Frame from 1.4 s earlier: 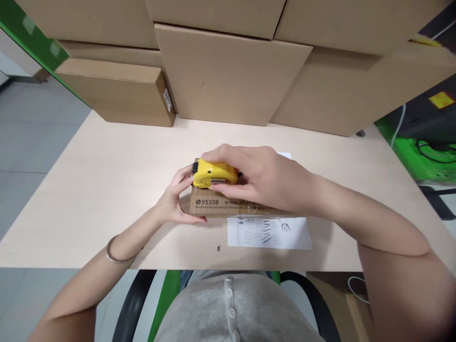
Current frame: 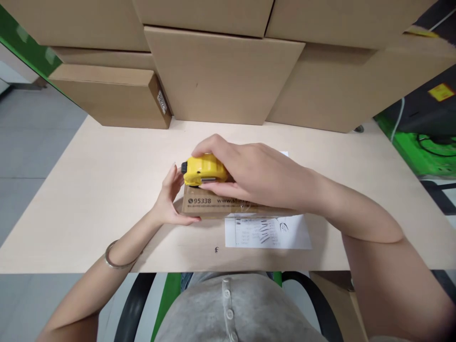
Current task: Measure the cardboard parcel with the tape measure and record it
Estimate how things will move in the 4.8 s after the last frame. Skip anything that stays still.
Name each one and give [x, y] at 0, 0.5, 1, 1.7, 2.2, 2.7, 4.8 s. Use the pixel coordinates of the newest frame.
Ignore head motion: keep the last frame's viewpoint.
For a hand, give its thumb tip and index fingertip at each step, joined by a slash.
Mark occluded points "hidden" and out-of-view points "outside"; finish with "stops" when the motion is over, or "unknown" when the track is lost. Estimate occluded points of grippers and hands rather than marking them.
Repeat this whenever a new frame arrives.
small cardboard parcel with yellow tape: [239, 196] [225, 193] [225, 194] [225, 195] [225, 195] [225, 195] hidden
yellow tape measure: [204, 171] [226, 200] stops
black pen: [260, 154] [260, 154] [260, 154] [308, 144] [306, 147] [307, 148] [311, 147]
left hand: [199, 223]/[174, 169] [189, 174]/[192, 168] unknown
right hand: [209, 181]/[200, 158] [220, 204]/[226, 186] [269, 160]/[280, 169] [274, 150]/[284, 154] [273, 157]/[285, 159] [272, 157]/[285, 159] [274, 156]/[289, 158]

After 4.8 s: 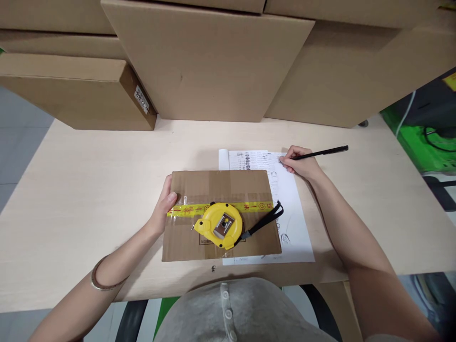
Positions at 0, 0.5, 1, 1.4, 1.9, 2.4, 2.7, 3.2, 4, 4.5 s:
small cardboard parcel with yellow tape: hidden hidden [222, 213] [221, 212] [220, 212] [223, 216] [221, 214] [222, 213] [218, 226] [224, 214]
yellow tape measure: [220, 225] [220, 225] [220, 225] [220, 225] [215, 230] [177, 207] [265, 199] [304, 206] [277, 253] [267, 231]
black pen: [317, 153] [317, 153] [303, 145] [261, 161] [252, 163] stops
right hand: [274, 159]/[290, 161] [274, 160]/[290, 161] [277, 158]/[292, 166] [267, 171]/[280, 181] [208, 258]/[215, 211] [178, 221]/[163, 196] [263, 215]/[256, 189] [297, 218]/[295, 197] [272, 262]/[263, 259] [274, 232]/[255, 237]

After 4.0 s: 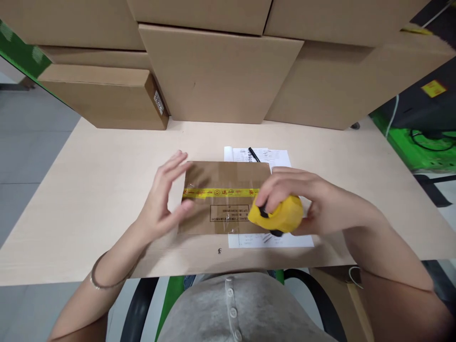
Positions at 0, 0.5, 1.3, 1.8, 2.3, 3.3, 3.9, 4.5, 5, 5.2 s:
small cardboard parcel with yellow tape: [228, 197] [231, 195] [229, 196] [231, 196] [235, 197] [243, 198] [244, 192] [246, 193] [240, 193] [232, 206]
yellow tape measure: [276, 214] [268, 205] [257, 143] [272, 226] [299, 181] [205, 182] [336, 183] [340, 183] [210, 185] [269, 172]
left hand: [196, 206]/[199, 167] [236, 234]/[245, 216] [225, 234]/[262, 228] [233, 239]/[277, 254] unknown
right hand: [272, 224]/[266, 215] [275, 206]/[259, 208] [261, 150]/[250, 146] [284, 228]/[268, 223] [293, 182]/[291, 182] [206, 194]/[185, 175] [332, 199]/[334, 169] [335, 194]/[333, 168] [216, 190]/[196, 169] [256, 196]/[259, 148]

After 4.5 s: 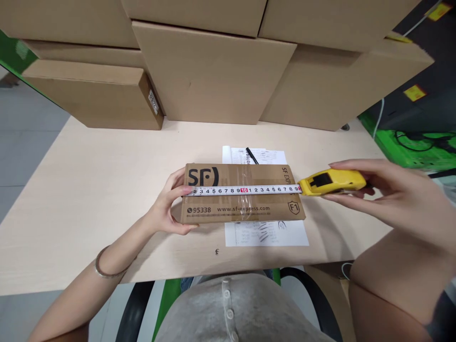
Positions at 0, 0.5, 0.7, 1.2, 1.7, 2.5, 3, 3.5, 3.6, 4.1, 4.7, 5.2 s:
small cardboard parcel with yellow tape: [242, 193] [236, 193] [228, 206] [229, 196] [228, 198] [227, 200] stops
yellow tape measure: [333, 182] [206, 185] [265, 171] [239, 200] stops
black pen: [253, 158] [253, 158] [253, 158] [253, 158] [260, 155] [304, 150] stops
left hand: [196, 230]/[192, 190] [195, 225]/[176, 163] [181, 181]/[189, 165] [191, 172]/[197, 168] [192, 172]/[199, 172] [178, 163]/[194, 167] [186, 164]/[194, 174] stops
right hand: [329, 192]/[326, 168] [212, 191]/[192, 169] [253, 196]/[255, 147] [239, 199]/[241, 176] [259, 164]/[267, 174] [269, 156]/[282, 157] stops

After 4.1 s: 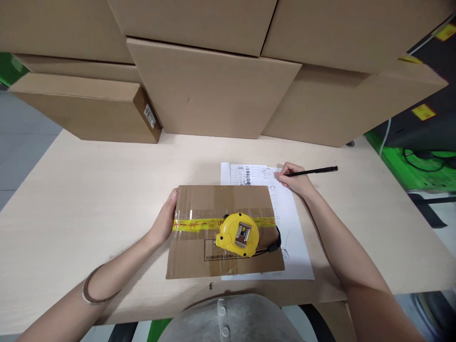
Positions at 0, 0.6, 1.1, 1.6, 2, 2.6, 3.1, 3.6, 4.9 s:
yellow tape measure: [239, 235] [239, 235] [239, 235] [239, 235] [239, 235] [239, 235] [237, 238] [186, 222] [183, 234]
black pen: [309, 172] [309, 171] [309, 172] [309, 170] [309, 170] [264, 174] [257, 177] stops
left hand: [181, 188]/[188, 197] [180, 189]/[190, 196] [179, 189]/[191, 195] [178, 190]/[191, 197] [178, 189]/[192, 195] [171, 208]/[174, 181] [171, 213]/[189, 201] [166, 208]/[187, 195] [145, 203]/[187, 197]
right hand: [272, 175]/[285, 177] [272, 176]/[286, 178] [274, 175]/[286, 178] [276, 176]/[287, 178] [275, 176]/[287, 177] [265, 180]/[276, 190] [233, 262]/[236, 226] [188, 234]/[164, 212] [196, 231]/[171, 230]

